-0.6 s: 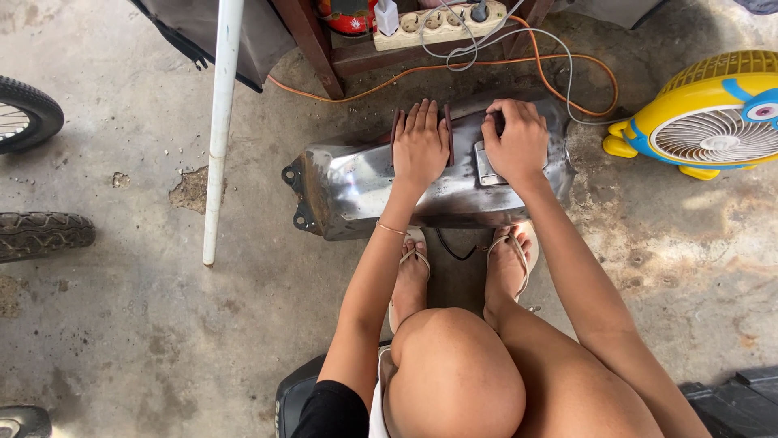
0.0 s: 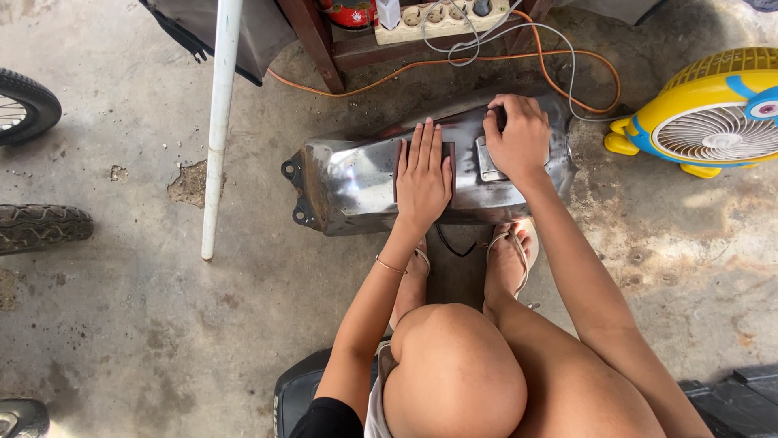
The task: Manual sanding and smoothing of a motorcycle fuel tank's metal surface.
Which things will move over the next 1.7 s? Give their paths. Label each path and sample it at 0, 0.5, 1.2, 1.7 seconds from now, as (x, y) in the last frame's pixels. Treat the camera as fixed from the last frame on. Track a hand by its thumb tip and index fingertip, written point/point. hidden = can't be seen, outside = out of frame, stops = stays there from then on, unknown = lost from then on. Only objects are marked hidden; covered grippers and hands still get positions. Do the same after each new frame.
dark red sandpaper sheet: (424, 173) (428, 132) (425, 172) (427, 139)
left hand: (448, 156)/(439, 124) (452, 116)/(444, 97) (451, 154)/(442, 123) (450, 121)/(440, 100)

